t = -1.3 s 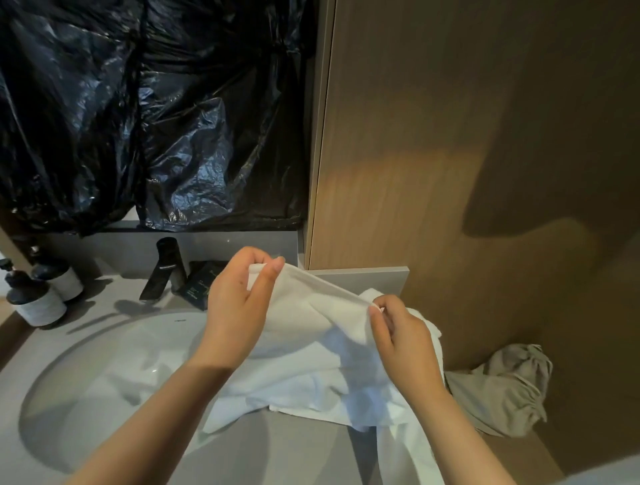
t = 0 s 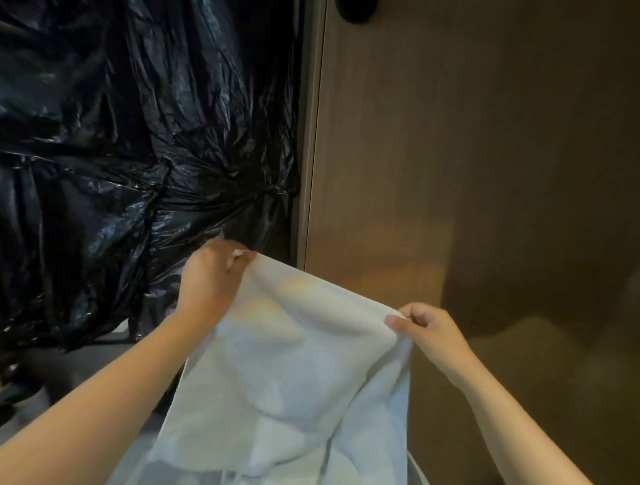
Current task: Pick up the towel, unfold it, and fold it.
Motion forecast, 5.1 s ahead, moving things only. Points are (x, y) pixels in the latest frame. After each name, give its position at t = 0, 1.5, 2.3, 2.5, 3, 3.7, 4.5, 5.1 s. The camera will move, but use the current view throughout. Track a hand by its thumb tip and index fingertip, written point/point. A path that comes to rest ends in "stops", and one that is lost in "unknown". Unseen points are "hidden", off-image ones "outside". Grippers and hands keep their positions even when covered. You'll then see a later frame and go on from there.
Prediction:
white towel: (300, 370) (332, 351) (333, 379) (336, 395) (336, 411) (336, 408) (326, 432) (321, 482)
left hand: (246, 252)/(247, 253) (282, 231)/(275, 236) (283, 260)/(279, 243) (319, 296)/(314, 263) (323, 302)/(310, 305) (280, 275)/(272, 285) (325, 304)/(317, 302) (279, 430)/(277, 432)
right hand: (385, 316)/(399, 334) (389, 295)/(407, 308) (386, 269)/(385, 279) (366, 274)/(362, 286) (356, 304)/(369, 323) (433, 337)/(452, 358) (408, 316)/(396, 326) (371, 441)/(363, 440)

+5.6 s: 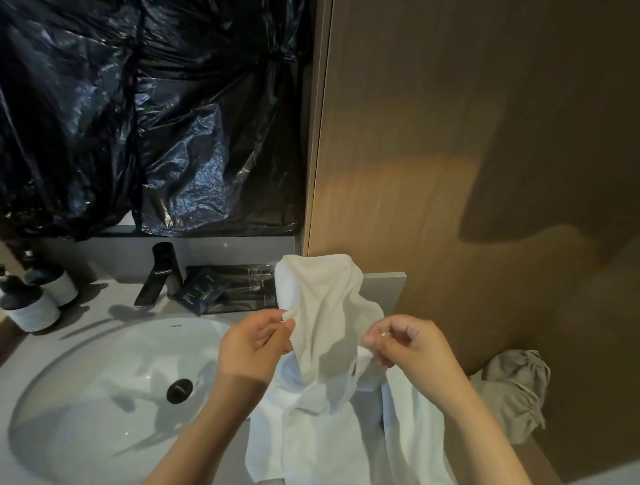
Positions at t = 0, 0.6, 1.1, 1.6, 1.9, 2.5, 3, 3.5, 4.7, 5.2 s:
white towel: (322, 360) (323, 373) (325, 375) (325, 374) (325, 366) (283, 351) (294, 313) (344, 212) (348, 219) (360, 331)
left hand: (288, 323)/(293, 321) (309, 327)/(321, 332) (313, 333)/(331, 329) (322, 333)/(335, 331) (315, 321)/(326, 320) (257, 219)/(268, 225) (229, 165)/(236, 169) (196, 62)/(208, 79) (288, 73)/(297, 83) (348, 275)/(353, 282)
right hand: (363, 339)/(364, 340) (339, 336)/(338, 340) (334, 330)/(331, 332) (334, 327)/(330, 330) (335, 320)/(332, 324) (368, 322)/(375, 341) (419, 291)/(438, 314) (494, 113)/(488, 124) (476, 166)/(481, 160) (388, 280)/(381, 266)

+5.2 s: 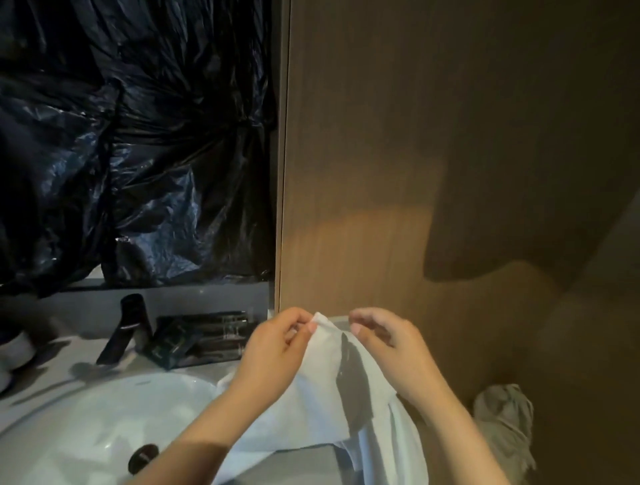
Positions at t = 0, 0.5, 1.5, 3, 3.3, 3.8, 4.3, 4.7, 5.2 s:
white towel: (325, 380) (319, 409) (321, 415) (327, 333) (333, 361) (339, 373) (338, 362) (330, 356) (329, 350)
left hand: (312, 323)/(317, 329) (307, 371)/(314, 380) (316, 396)/(312, 406) (277, 339)/(260, 361) (270, 362)/(271, 359) (278, 390)/(277, 401) (263, 371)/(260, 352) (250, 375)/(240, 387) (231, 366)/(207, 388)
right hand: (350, 326)/(344, 312) (331, 374)/(325, 374) (326, 365)/(319, 368) (380, 224)/(373, 225) (390, 263)/(384, 265) (396, 274)/(390, 274) (398, 266)/(391, 266) (401, 257)/(395, 258) (401, 253)/(395, 255)

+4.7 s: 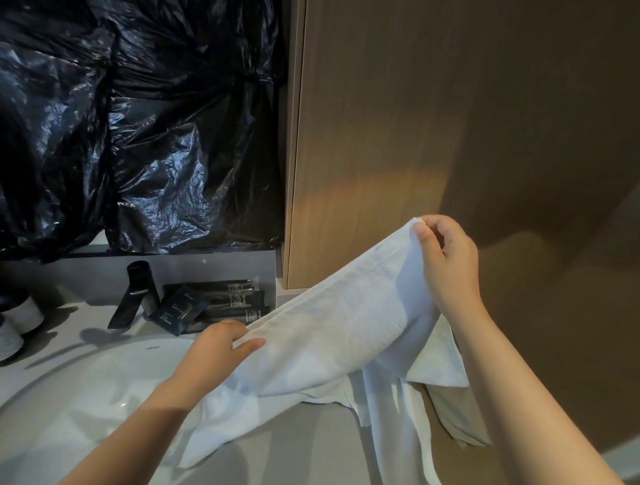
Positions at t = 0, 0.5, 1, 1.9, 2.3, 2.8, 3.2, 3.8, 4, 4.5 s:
white towel: (345, 320) (344, 315) (345, 316) (369, 235) (345, 301) (334, 359) (333, 366) (344, 354) (351, 336) (383, 283)
left hand: (264, 338)/(254, 350) (244, 331)/(222, 350) (236, 325)/(222, 347) (228, 126)/(232, 137) (255, 184)/(256, 192) (320, 282)/(326, 265) (319, 310)/(314, 300) (324, 315)/(324, 326) (317, 312)/(314, 321) (276, 291)/(272, 307)
right hand: (420, 223)/(413, 223) (420, 218)/(414, 221) (427, 220)/(420, 224) (537, 137)/(520, 151) (478, 220)/(470, 228) (349, 279)/(341, 266) (339, 287)/(334, 295) (368, 250)/(357, 256) (401, 216)/(388, 221) (483, 127)/(464, 139)

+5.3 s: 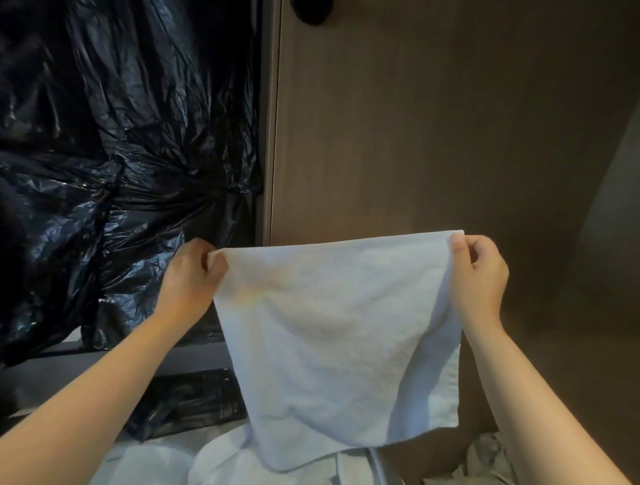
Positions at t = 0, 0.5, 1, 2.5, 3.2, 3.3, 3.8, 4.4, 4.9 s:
white towel: (345, 340) (329, 364) (317, 440) outside outside outside outside (276, 446) (270, 442)
left hand: (217, 252)/(215, 254) (215, 231)/(217, 240) (232, 328)/(228, 338) (284, 401)/(292, 399) (277, 410)/(290, 406) (276, 409)/(289, 406) (290, 423)/(290, 405) (246, 375)/(249, 358) (232, 350)/(237, 329)
right hand: (461, 232)/(451, 248) (466, 248)/(458, 276) (416, 342)/(417, 349) (305, 407)/(305, 410) (301, 410)/(312, 411) (302, 408)/(315, 415) (300, 404)/(313, 411) (340, 398)/(357, 405) (340, 366)/(344, 346)

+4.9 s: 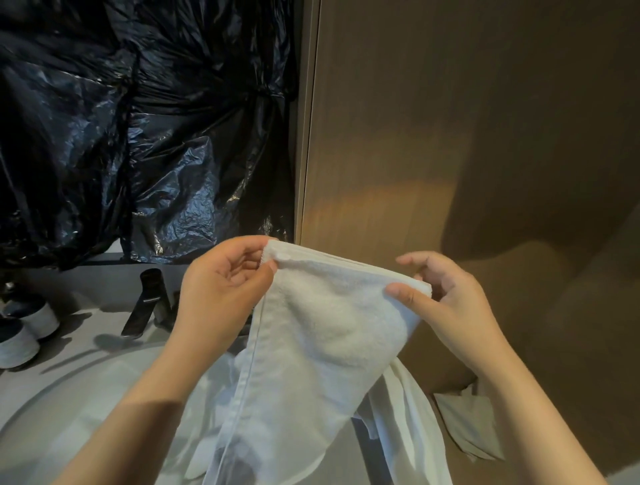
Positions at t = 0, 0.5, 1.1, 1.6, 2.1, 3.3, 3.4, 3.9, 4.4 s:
white towel: (315, 350) (312, 362) (313, 372) (341, 484) outside outside outside (322, 478) outside
left hand: (273, 261)/(279, 240) (311, 275)/(320, 249) (275, 348)/(278, 347) (324, 419)/(318, 403) (296, 481)/(284, 445) (237, 468)/(235, 472) outside/(221, 478) outside outside
right hand: (390, 284)/(393, 266) (345, 281)/(342, 285) (356, 275)/(355, 293) (417, 396)/(431, 425) (440, 439)/(452, 435) (294, 408)/(301, 411) (299, 406)/(308, 422) (313, 394)/(317, 415) (285, 429)/(289, 437)

